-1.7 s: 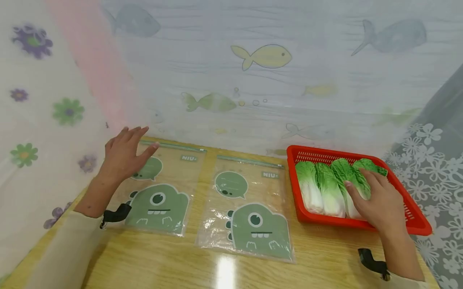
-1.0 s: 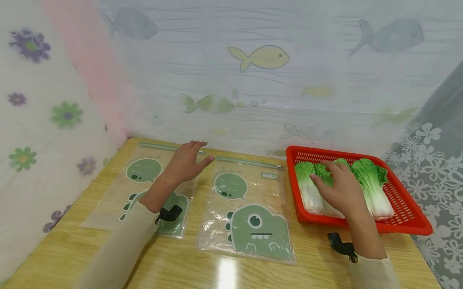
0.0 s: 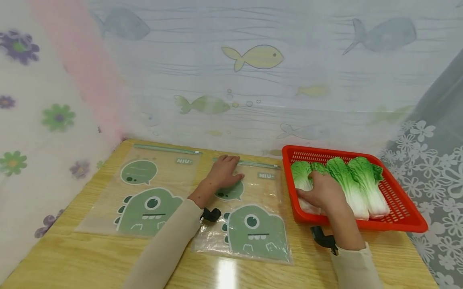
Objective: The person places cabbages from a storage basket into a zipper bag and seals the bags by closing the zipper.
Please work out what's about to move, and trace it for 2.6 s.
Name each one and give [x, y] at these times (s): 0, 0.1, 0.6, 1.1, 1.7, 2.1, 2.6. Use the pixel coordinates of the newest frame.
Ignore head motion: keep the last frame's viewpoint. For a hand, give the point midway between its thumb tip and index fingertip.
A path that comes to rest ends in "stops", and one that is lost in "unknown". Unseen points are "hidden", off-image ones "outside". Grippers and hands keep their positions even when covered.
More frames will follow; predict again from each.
clear zipper bag with green dinosaur print: [246, 210] [246, 210] [247, 211] [245, 206] [243, 191] [246, 197] [247, 206]
green and white cabbage: [305, 186] [305, 186] [305, 187] [309, 187] [313, 184] [323, 175] hidden
left hand: [239, 166] [239, 166] [237, 168] [234, 154] [239, 150] [244, 147] [251, 159]
right hand: [301, 185] [302, 187] [303, 195] [309, 185] [321, 185] [337, 172] unknown

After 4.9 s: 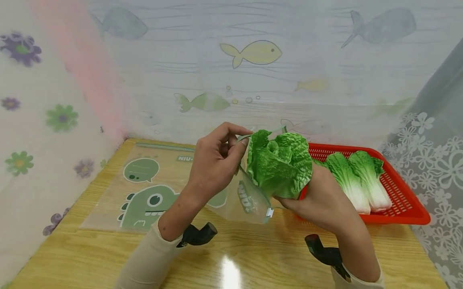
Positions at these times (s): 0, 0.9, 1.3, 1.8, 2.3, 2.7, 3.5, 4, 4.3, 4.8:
clear zipper bag with green dinosaur print: [242, 193] [253, 177] [258, 182] [246, 185] [245, 188] [246, 189] [242, 189] stops
green and white cabbage: [276, 165] [260, 171] [263, 174] [241, 190] [242, 194] [242, 196] stops
green and white cabbage: hidden hidden [323, 187] [323, 187] [323, 187] [323, 187] [316, 184] [322, 178] [322, 162] [321, 148]
left hand: [247, 138] [241, 134] [242, 139] [235, 131] [242, 140] [244, 141] [238, 142] [240, 144] stops
right hand: [271, 175] [284, 173] [285, 158] [274, 161] [288, 161] [322, 165] [314, 183] [322, 170] [326, 159] [310, 151]

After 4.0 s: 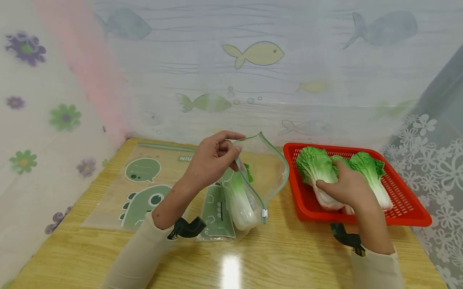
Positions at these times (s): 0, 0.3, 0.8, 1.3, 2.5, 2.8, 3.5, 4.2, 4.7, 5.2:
clear zipper bag with green dinosaur print: [242, 189] [243, 190] [242, 190] [240, 193] [229, 203] [230, 202] [244, 203] [246, 204] [256, 201] [252, 199]
green and white cabbage: [321, 177] [321, 160] [318, 142] [312, 135] [253, 176] [243, 181] [263, 188] [266, 187] [271, 190] [270, 190]
left hand: [241, 143] [241, 143] [243, 143] [244, 145] [236, 150] [238, 145] [249, 153] [253, 153] [255, 158] [247, 152]
right hand: [322, 171] [327, 159] [311, 151] [299, 151] [249, 176] [248, 180] [268, 173] [268, 174] [271, 174] [273, 220]

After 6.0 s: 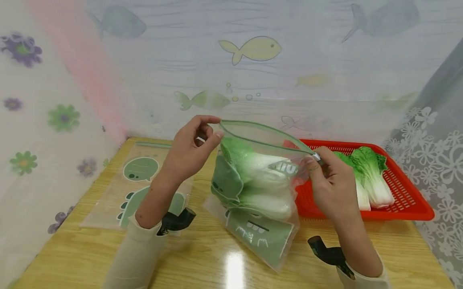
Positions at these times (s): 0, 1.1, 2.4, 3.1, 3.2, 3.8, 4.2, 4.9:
clear zipper bag with green dinosaur print: [257, 189] [255, 171] [247, 195] [246, 194] [246, 195] [249, 192] [249, 189] [250, 184]
green and white cabbage: [257, 202] [245, 199] hidden hidden hidden [242, 227] [242, 226] [244, 222]
green and white cabbage: [257, 165] [252, 182] [250, 204] [251, 204] [251, 204] [249, 200] [250, 197] [251, 194]
left hand: [219, 128] [206, 124] [282, 151] [287, 153] [281, 151] [232, 141] [196, 138] [198, 129]
right hand: [300, 161] [321, 144] [300, 152] [293, 155] [296, 156] [307, 149] [309, 145] [297, 148]

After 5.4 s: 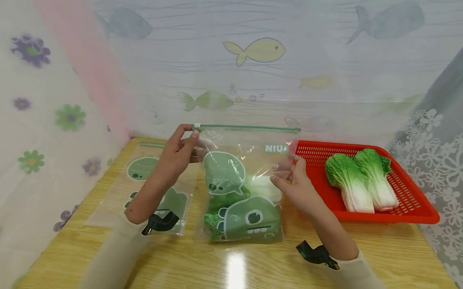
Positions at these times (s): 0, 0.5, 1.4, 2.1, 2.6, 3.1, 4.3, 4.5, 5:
clear zipper bag with green dinosaur print: [150, 185] [150, 185] [150, 185] [150, 185] [150, 185] [151, 186] [147, 196] [155, 184] [184, 183]
green and white cabbage: [240, 220] [239, 215] [244, 209] stops
green and white cabbage: [350, 183] [350, 183] [350, 183] [350, 183] [348, 183] [349, 180] [349, 175] [351, 169] [329, 152]
left hand: [198, 133] [217, 174] [222, 179] [198, 158] [176, 150] [182, 146] [166, 142] [174, 144] [198, 157]
right hand: [278, 164] [276, 169] [272, 175] [271, 170] [330, 163] [347, 177] [351, 180] [351, 172] [328, 156]

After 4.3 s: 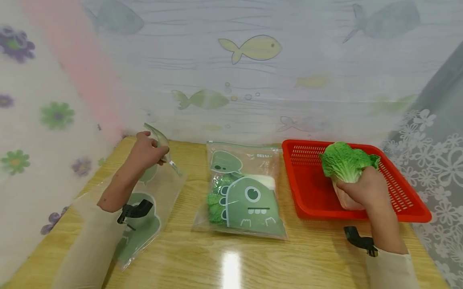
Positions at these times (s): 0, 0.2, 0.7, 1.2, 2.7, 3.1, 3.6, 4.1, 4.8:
clear zipper bag with green dinosaur print: [139, 197] [148, 184] [177, 184] [208, 213] [221, 225] [220, 219] [211, 210] [206, 207] [222, 191]
green and white cabbage: [344, 174] [346, 169] [325, 152] [299, 137] [244, 181] [240, 193] [231, 192] [232, 205] [223, 185]
left hand: [159, 142] [168, 144] [193, 157] [235, 175] [215, 161] [211, 155] [215, 156] [236, 176] [194, 138]
right hand: [346, 179] [345, 172] [323, 156] [288, 151] [247, 181] [239, 194] [240, 207] [240, 181] [260, 167]

